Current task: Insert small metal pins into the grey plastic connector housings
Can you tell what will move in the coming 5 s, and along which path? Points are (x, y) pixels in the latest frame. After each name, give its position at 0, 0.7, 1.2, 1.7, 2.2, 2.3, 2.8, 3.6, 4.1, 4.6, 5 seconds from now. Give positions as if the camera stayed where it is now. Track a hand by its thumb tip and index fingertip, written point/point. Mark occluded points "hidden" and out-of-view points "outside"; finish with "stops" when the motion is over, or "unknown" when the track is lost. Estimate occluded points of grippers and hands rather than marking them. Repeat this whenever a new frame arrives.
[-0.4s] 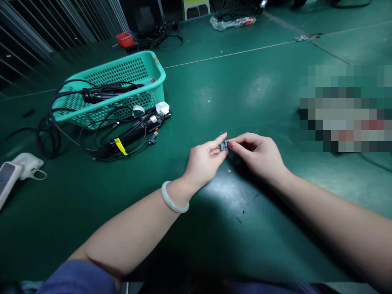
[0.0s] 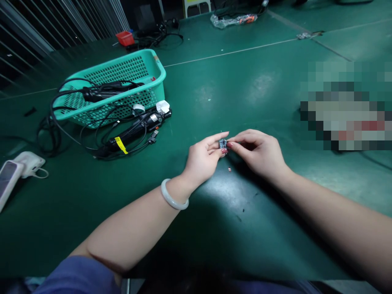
grey plastic connector housing: (223, 144) (208, 135) (208, 135) (209, 136) (219, 141) (220, 141) (222, 144) (224, 146) (220, 144) (221, 143) (217, 139)
small black insert: hidden (215, 159) (215, 159) (216, 156) (226, 145) (226, 145) (228, 145) hidden hidden hidden hidden
left hand: (225, 150)/(228, 134) (210, 135)/(208, 131) (212, 136)/(212, 130) (210, 137)/(211, 130) (223, 144)/(217, 137) (224, 145)/(218, 138) (227, 149)/(221, 143) (226, 152)/(223, 148) (225, 147)/(217, 141) (226, 145)/(220, 139) (216, 139)/(215, 137)
right hand: (229, 144)/(227, 145) (227, 151)/(224, 148) (226, 160)/(222, 161) (221, 156)/(220, 159) (230, 145)/(229, 149) (230, 145)/(231, 150) (236, 145)/(234, 149) (235, 147)/(235, 152) (232, 146)/(232, 149) (232, 147)/(227, 147) (235, 144)/(227, 143)

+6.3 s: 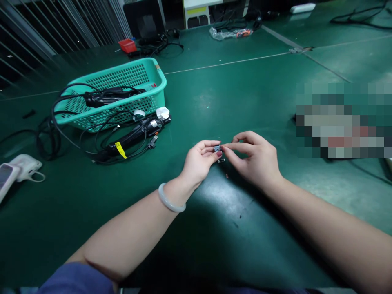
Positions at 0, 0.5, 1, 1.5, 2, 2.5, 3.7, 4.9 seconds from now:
grey plastic connector housing: (217, 149) (215, 145) (223, 152) (224, 154) (211, 143) (213, 145) (219, 148) (140, 171)
small rectangular metal clip: (221, 161) (221, 161) (221, 161) (220, 161) (220, 161) (225, 163) (222, 148) hidden
tiny copper contact: (227, 176) (226, 175) (230, 150) (227, 151) hidden hidden hidden hidden
left hand: (225, 152)/(219, 144) (218, 148)/(215, 141) (226, 156)/(223, 147) (231, 162)/(222, 152) (212, 145)/(210, 139) (217, 146)/(213, 141) (223, 153)/(218, 144) (143, 174)/(142, 166)
right hand: (227, 147)/(223, 148) (229, 175)/(228, 178) (236, 151)/(230, 150) (231, 151)/(227, 152) (221, 163)/(218, 160) (229, 160)/(225, 162) (234, 143)/(226, 146) (228, 149)/(222, 152)

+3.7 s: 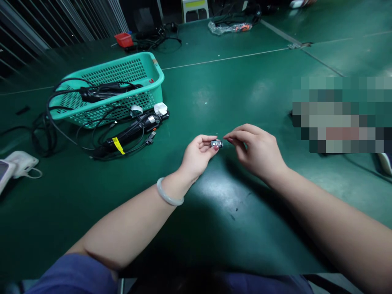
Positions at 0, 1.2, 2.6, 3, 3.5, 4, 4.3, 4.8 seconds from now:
grey plastic connector housing: (216, 144) (138, 167) hidden hidden hidden hidden hidden hidden
grey plastic connector housing: hidden hidden (210, 144) (216, 147) (217, 148) stops
left hand: (220, 148)/(216, 140) (141, 169)/(140, 162) (214, 148)/(214, 138) (225, 156)/(223, 139) (224, 153)/(225, 140) stops
right hand: (231, 138)/(223, 141) (225, 145)/(219, 148) (231, 160)/(231, 163) (229, 149)/(223, 149) (226, 150)/(222, 148) (227, 147)/(227, 148) stops

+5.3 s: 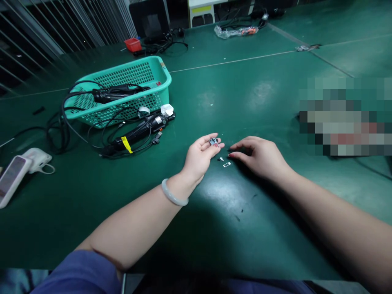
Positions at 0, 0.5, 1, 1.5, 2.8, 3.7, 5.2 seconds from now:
grey plastic connector housing: (214, 141) (217, 144) (224, 148) (226, 149) (223, 149) (216, 141) (224, 149)
small metal pin: (221, 158) (221, 158) hidden hidden hidden hidden (230, 151)
left hand: (218, 146)/(218, 135) (220, 145)/(218, 139) (232, 153)/(227, 144) (236, 152)/(229, 147) (234, 154)/(224, 146) (216, 142)/(213, 138) (234, 147)/(226, 146)
right hand: (231, 153)/(230, 151) (232, 149)/(228, 147) (232, 151)/(227, 152) (232, 150)/(230, 151) (233, 148)/(227, 151) (220, 161)/(219, 159) (235, 147)/(230, 152)

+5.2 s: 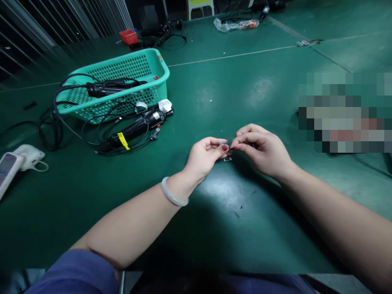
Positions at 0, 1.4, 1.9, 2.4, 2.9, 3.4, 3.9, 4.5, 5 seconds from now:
grey plastic connector housing: (224, 145) (222, 141) (217, 140) (217, 139) (218, 140) (220, 142) (225, 147) (224, 146) (222, 142)
small rectangular metal clip: (227, 159) (227, 159) (227, 159) (229, 158) (227, 156) (229, 154) (231, 146) (228, 145) hidden
left hand: (234, 143)/(226, 143) (224, 139)/(220, 139) (220, 139)/(215, 136) (220, 141)/(216, 134) (222, 143)/(218, 135) (225, 146)/(222, 136) (233, 152)/(228, 142) (232, 152)/(228, 141) (223, 144)/(223, 136)

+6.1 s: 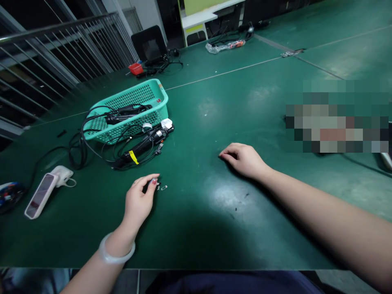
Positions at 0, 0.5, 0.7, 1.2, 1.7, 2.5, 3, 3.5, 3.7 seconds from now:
grey plastic connector housing: hidden (213, 146) (204, 151) (207, 155) (208, 155) (213, 158) stops
small rectangular metal clip: (164, 188) (164, 188) (183, 180) (230, 160) hidden hidden hidden hidden hidden
left hand: (156, 180)/(158, 176) (212, 146)/(217, 144) (205, 150)/(207, 147) (205, 154)/(207, 150) (213, 160)/(211, 150) (219, 164)/(218, 151) stops
right hand: (222, 155)/(220, 159) (226, 153)/(221, 155) (229, 153)/(221, 153) (237, 166)/(234, 162) (223, 161)/(223, 166) (217, 157)/(218, 158) (218, 155)/(220, 159) stops

